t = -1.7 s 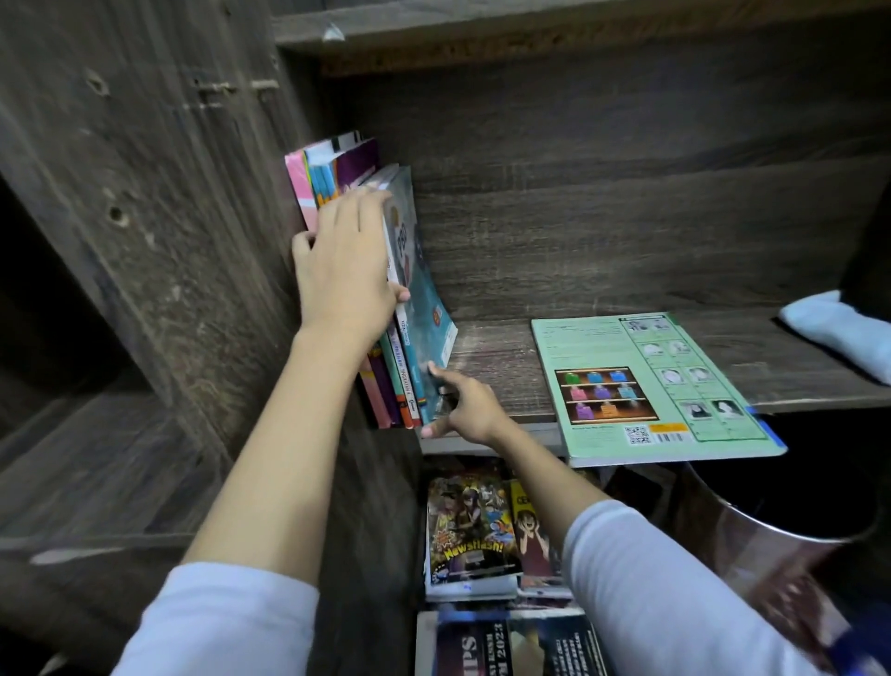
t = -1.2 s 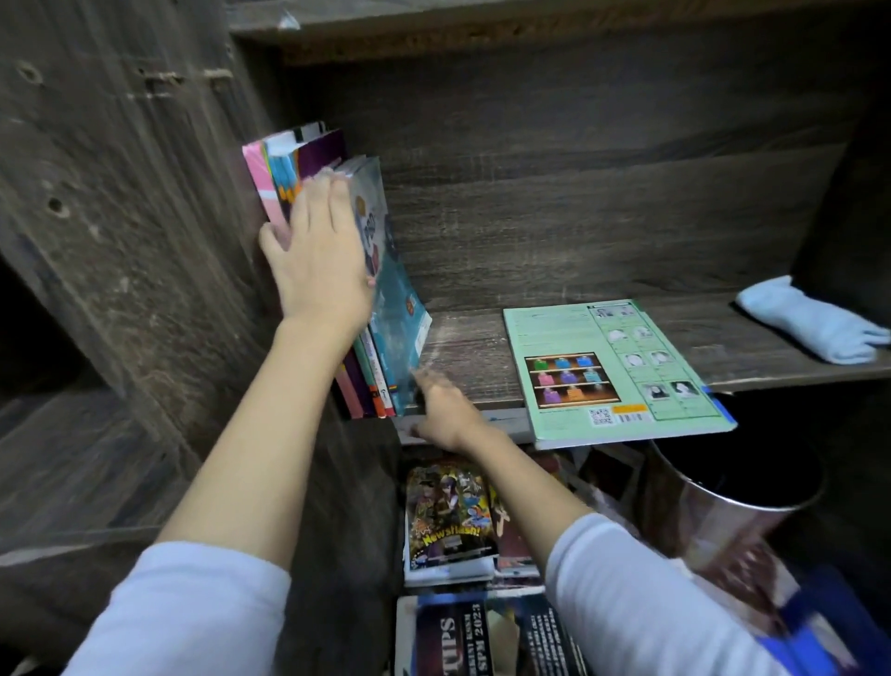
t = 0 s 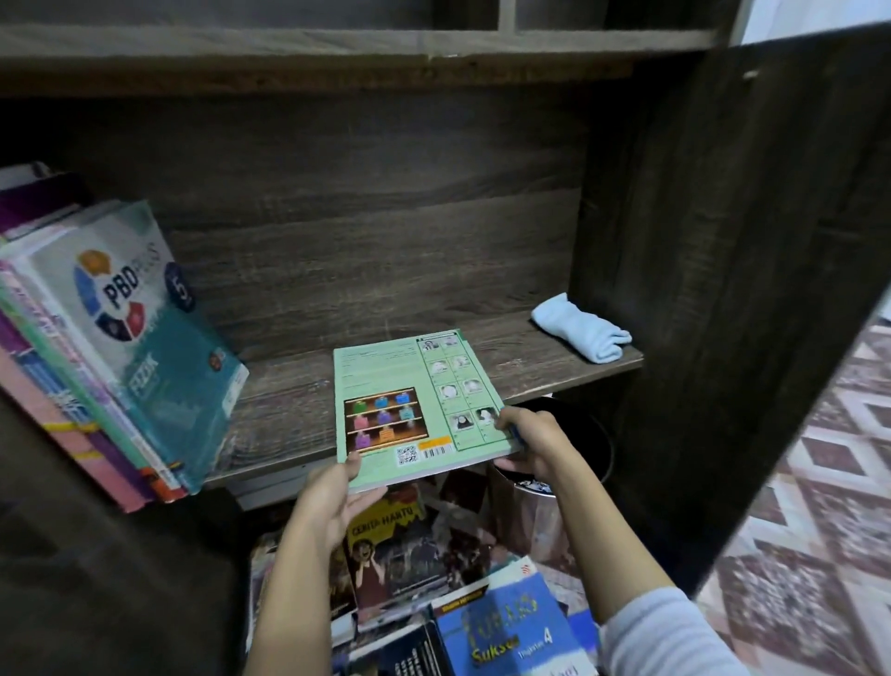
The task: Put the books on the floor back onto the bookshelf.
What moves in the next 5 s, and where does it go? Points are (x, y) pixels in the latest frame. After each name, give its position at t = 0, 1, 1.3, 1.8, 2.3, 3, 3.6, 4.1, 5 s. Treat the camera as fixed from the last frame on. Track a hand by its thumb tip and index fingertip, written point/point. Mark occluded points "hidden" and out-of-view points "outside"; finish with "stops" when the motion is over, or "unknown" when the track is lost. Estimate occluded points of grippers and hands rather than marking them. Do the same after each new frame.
light green workbook: (415, 400) (388, 338) (301, 309) (148, 326) (152, 336) hidden hidden hidden (211, 384)
blue and white Fokus Biologi book: (512, 634) (512, 634) (512, 634) (512, 634) (512, 634) (512, 634) (512, 634) (517, 645) (525, 663)
left hand: (364, 461)/(369, 460) (298, 398)/(275, 380) (331, 263)/(234, 221) (127, 338)/(62, 232) (161, 364)/(55, 240) unknown
right hand: (496, 428)/(495, 424) (432, 383)/(432, 359) (329, 394)/(339, 352) (200, 469)/(189, 388) (188, 496)/(190, 408) unknown

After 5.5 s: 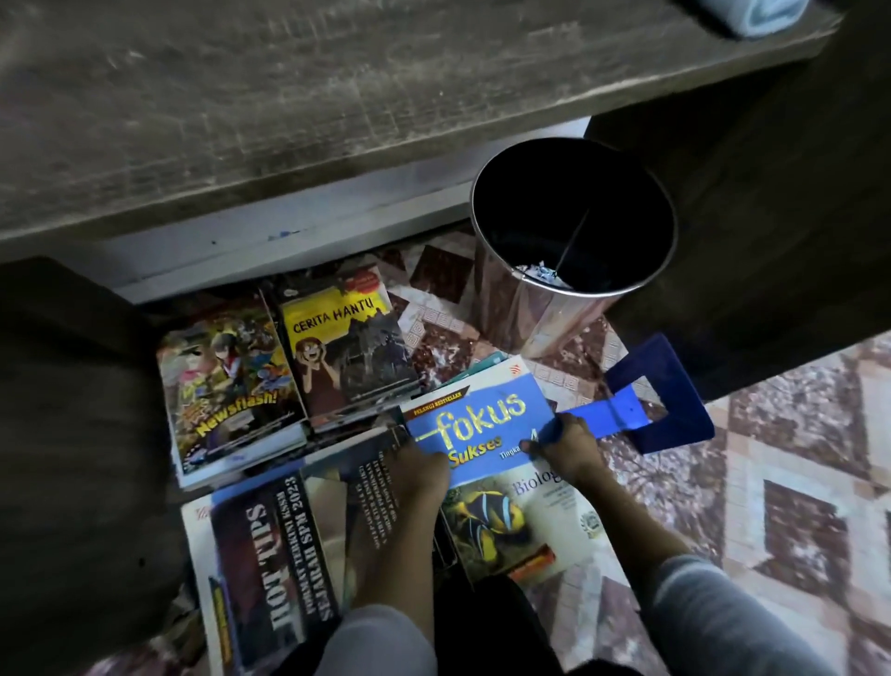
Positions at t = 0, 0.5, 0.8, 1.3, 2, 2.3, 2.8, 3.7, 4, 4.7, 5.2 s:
teal Strategi Pendidikan Islam book: (480, 367) (480, 367) (480, 367) (480, 367) (461, 379) (452, 384) (459, 208) hidden hidden (429, 44) (424, 26)
blue and white Fokus Kimia book: hidden hidden hidden hidden hidden (465, 377) (473, 217) hidden outside (450, 246) (468, 222)
blue and white Fokus Biologi book: (504, 474) (514, 474) (513, 473) (510, 470) (513, 471) (515, 474) (576, 561) hidden hidden (547, 312) (593, 246)
left hand: (430, 461)/(425, 454) (459, 457)/(424, 430) (464, 458)/(428, 435) (464, 452)/(422, 442) (470, 438)/(419, 459) (481, 449)/(449, 435) (474, 393)/(411, 327) unknown
right hand: (521, 443)/(550, 434) (531, 446)/(549, 433) (525, 435)/(538, 434) (515, 438)/(538, 423) (514, 428)/(524, 417) (521, 434)/(526, 413) (587, 384)/(596, 335) unknown

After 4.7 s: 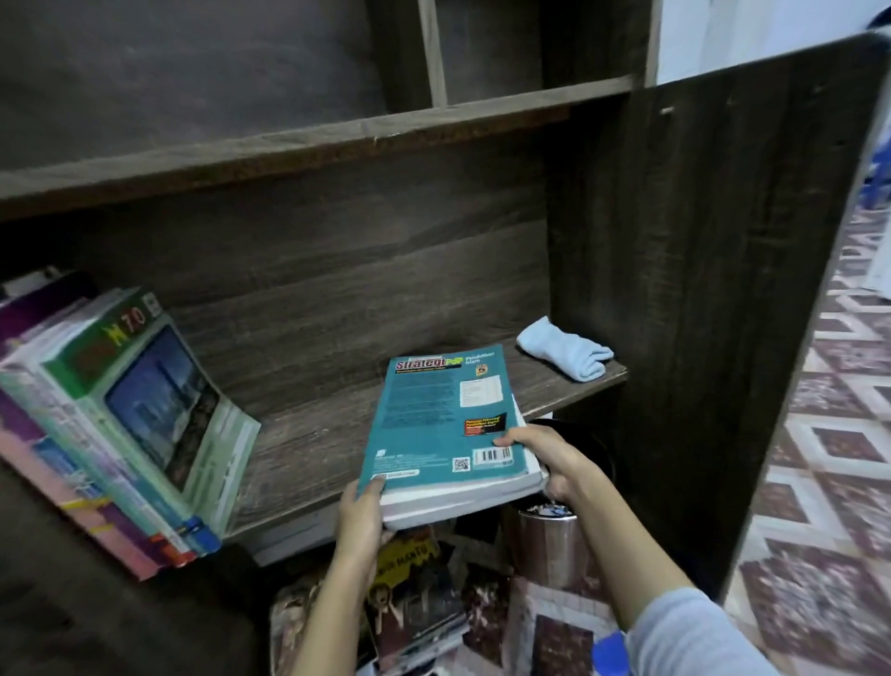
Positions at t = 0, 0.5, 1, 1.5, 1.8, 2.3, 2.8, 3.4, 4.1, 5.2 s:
teal Strategi Pendidikan Islam book: (443, 415) (440, 410) (443, 408) (441, 409) (424, 421) (362, 390) (212, 383) (158, 412) (161, 409) (172, 397)
blue and white Fokus Kimia book: (466, 495) (469, 475) (478, 365) (436, 408) stops
blue and white Fokus Biologi book: (471, 510) (472, 491) (480, 464) (450, 486) stops
left hand: (381, 479)/(385, 477) (389, 457)/(429, 467) (423, 434)/(430, 446) (404, 443)/(408, 461) (361, 455)/(358, 463) (292, 447)/(302, 446) (140, 384)/(134, 359) (130, 418)/(56, 346) (123, 422)/(40, 352) (161, 451)/(127, 441)
right hand: (489, 447)/(492, 437) (505, 406)/(510, 411) (504, 394)/(523, 404) (484, 408)/(528, 397) (458, 436)/(484, 427) (400, 411)/(406, 380) (244, 476)/(248, 418) (212, 543)/(195, 471) (211, 559)/(201, 459) (238, 517)/(236, 463)

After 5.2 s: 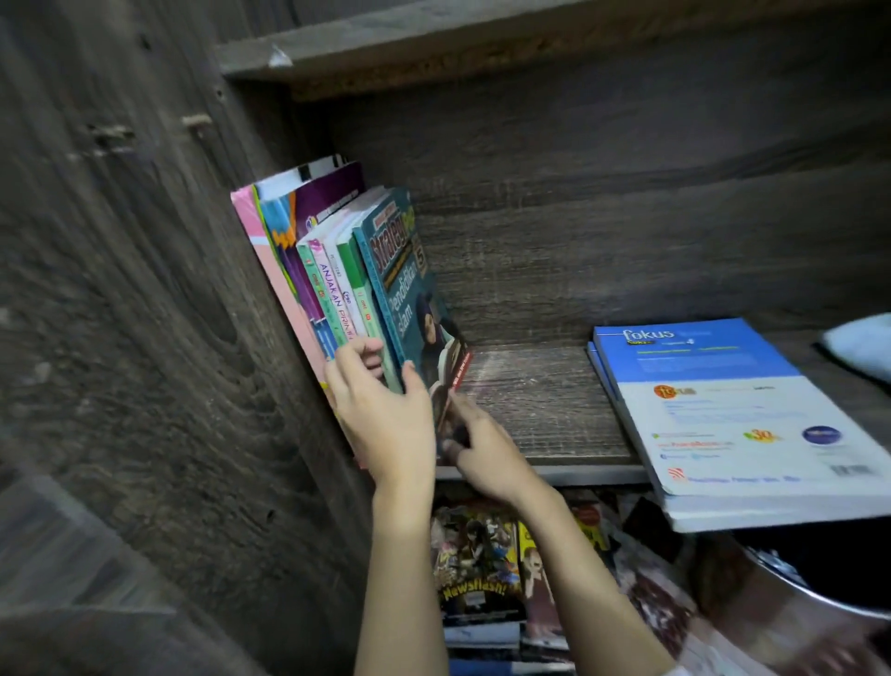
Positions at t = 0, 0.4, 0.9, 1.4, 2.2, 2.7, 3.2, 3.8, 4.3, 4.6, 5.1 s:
blue and white Fokus Kimia book: (731, 404) (731, 404) (727, 405) (715, 421) (673, 350) (516, 299) (430, 332) (425, 325) (429, 313) stops
left hand: (406, 360)/(383, 341) (547, 384)/(537, 376) (668, 445)/(652, 455) (616, 444)/(618, 448) (571, 424)/(553, 417) (548, 266)/(438, 229) (434, 330)/(368, 232) (430, 318)/(332, 237) (419, 313)/(358, 224) (416, 299)/(352, 219) (409, 308)/(346, 235)
right hand: (446, 443)/(449, 387) (719, 401)/(721, 371) (810, 456)/(862, 454) (796, 435)/(809, 456) (701, 416)/(717, 379) (517, 436)/(542, 359) (467, 469)/(461, 397) (451, 489)/(452, 384) (436, 464)/(450, 387) (433, 449)/(447, 385) (444, 439)/(451, 376)

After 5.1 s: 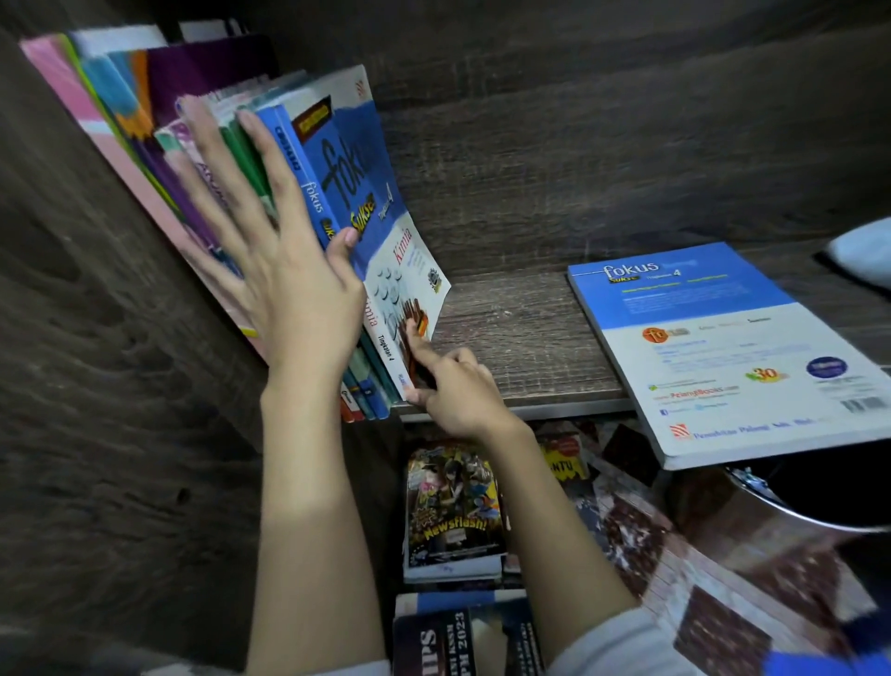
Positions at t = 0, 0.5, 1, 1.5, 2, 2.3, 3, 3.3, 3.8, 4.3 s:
blue and white Fokus Biologi book: (727, 348) (727, 348) (727, 348) (687, 344) (666, 355) (663, 324) (418, 225) (393, 253) (386, 257) (383, 243)
left hand: (341, 228)/(235, 123) (338, 247)/(256, 138) (544, 314)/(553, 300) (655, 398)/(661, 406) (575, 373)/(584, 387) (562, 363)/(574, 372) (471, 13)/outside (365, 202)/(363, 93) (337, 192)/(326, 109) (338, 183)/(299, 102)
right hand: (405, 386)/(410, 314) (405, 383)/(417, 331) (660, 313)/(641, 291) (790, 368)/(858, 357) (731, 387)/(726, 384) (732, 348)/(726, 316) (449, 345)/(464, 261) (403, 378)/(412, 306) (413, 466)/(424, 335) (419, 401)/(428, 345)

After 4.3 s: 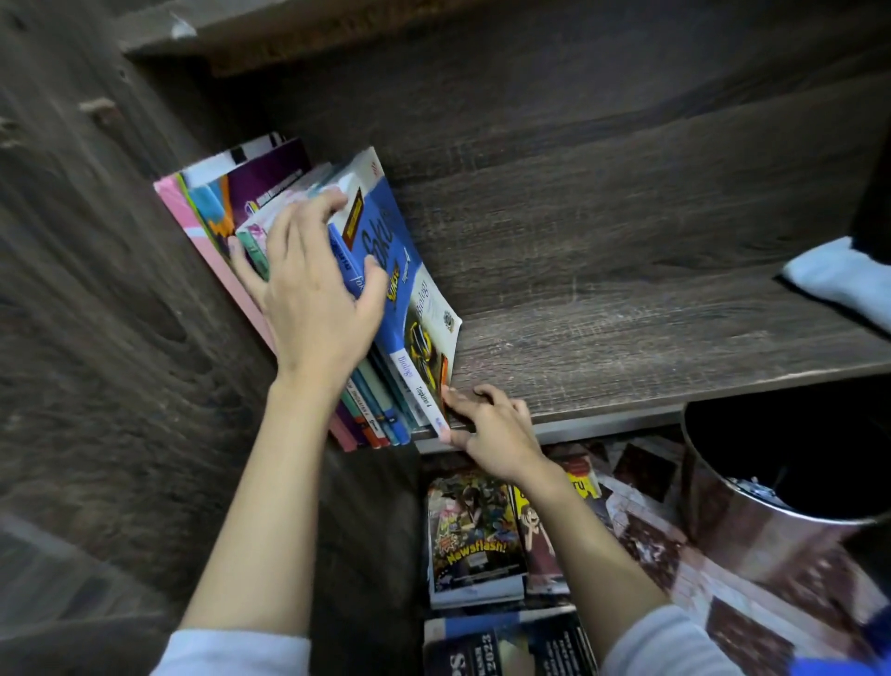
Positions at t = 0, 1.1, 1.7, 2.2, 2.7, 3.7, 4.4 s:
book stack with dark Hot Tips cover: (508, 647) (508, 647) outside outside outside (557, 672) (758, 472)
left hand: (367, 256)/(337, 201) (374, 285)/(336, 181) (466, 614)/(469, 601) outside/(479, 597) outside/(476, 609) (531, 644)/(510, 573) (624, 404)/(495, 358)
right hand: (436, 426)/(441, 377) (433, 420)/(447, 375) (549, 673)/(564, 643) outside/(525, 589) outside/(524, 594) (577, 644)/(568, 589) (720, 466)/(740, 439)

